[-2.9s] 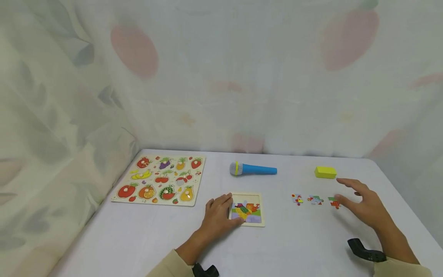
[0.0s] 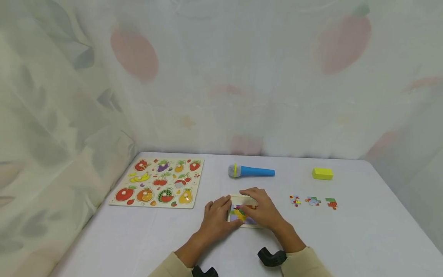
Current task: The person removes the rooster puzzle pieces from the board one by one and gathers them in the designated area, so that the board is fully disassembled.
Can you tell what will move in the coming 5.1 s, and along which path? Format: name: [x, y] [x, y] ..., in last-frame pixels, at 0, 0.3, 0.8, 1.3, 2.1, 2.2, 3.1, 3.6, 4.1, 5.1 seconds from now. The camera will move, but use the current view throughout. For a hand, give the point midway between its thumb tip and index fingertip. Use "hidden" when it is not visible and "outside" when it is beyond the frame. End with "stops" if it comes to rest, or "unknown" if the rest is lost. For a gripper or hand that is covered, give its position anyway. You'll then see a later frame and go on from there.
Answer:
purple, green and yellow jigsaw piece: [236, 210] [236, 210] [236, 210] [237, 208] [236, 208] [236, 208] [248, 203] [268, 202] [287, 205] [304, 216]
right hand: [235, 201] [233, 206] [231, 210] [235, 208] [230, 210] [230, 210] [244, 203] [264, 203] [283, 207] [301, 219]

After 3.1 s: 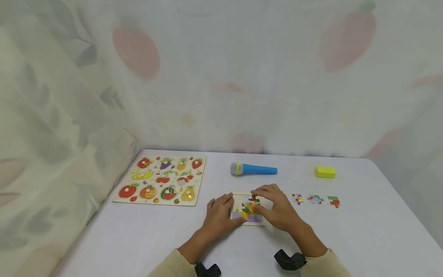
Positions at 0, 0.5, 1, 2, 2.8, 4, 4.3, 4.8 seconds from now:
purple, green and yellow jigsaw piece: [251, 201] [271, 201] [289, 203] [307, 215] [305, 219] stops
right hand: [247, 201] [266, 201] [286, 205] [304, 217] [303, 219] [289, 202] [276, 197] [257, 195]

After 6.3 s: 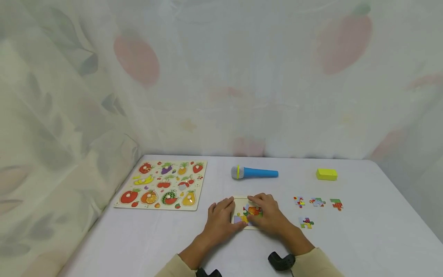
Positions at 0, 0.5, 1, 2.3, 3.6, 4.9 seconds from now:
green, orange and pale blue jigsaw piece: [248, 210] [248, 211] [247, 209] [251, 206] [280, 207] [319, 212]
right hand: [243, 208] [242, 212] [245, 209] [248, 204] [279, 206] [320, 213]

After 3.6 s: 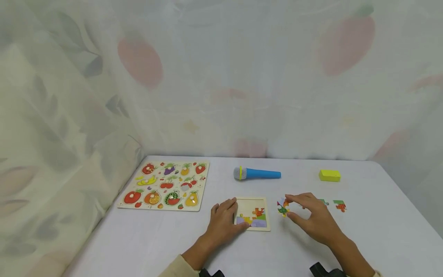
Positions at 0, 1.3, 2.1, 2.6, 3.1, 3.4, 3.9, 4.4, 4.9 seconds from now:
green, orange and pale blue jigsaw piece: [283, 208] [322, 213] [328, 223] stops
right hand: [282, 207] [323, 215] [328, 222] [328, 224] [329, 215] [323, 210] [300, 199] [276, 196] [258, 197]

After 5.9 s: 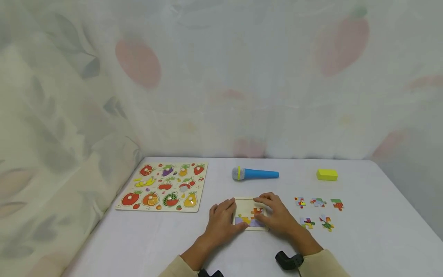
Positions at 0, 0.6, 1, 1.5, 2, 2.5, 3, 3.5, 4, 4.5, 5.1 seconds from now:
orange jigsaw piece with green edge: [257, 212] [258, 212] [258, 212] [257, 212] [258, 210] [265, 207] [279, 206] [297, 205] [314, 208] [332, 213] [345, 218]
right hand: [250, 209] [248, 216] [249, 214] [251, 213] [254, 207] [263, 206] [277, 205] [296, 206] [315, 209] [333, 214] [345, 218]

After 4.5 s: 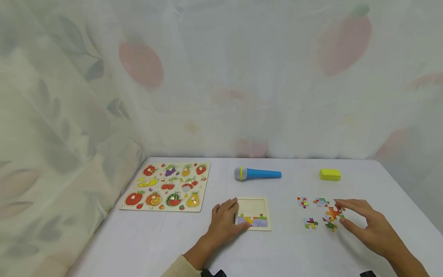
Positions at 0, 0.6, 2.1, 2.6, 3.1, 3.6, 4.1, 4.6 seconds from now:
orange jigsaw piece with green edge: [334, 213] [348, 218] [350, 225] stops
right hand: [335, 214] [348, 218] [344, 215] [316, 206] [283, 201] [258, 201] [244, 204] [240, 208]

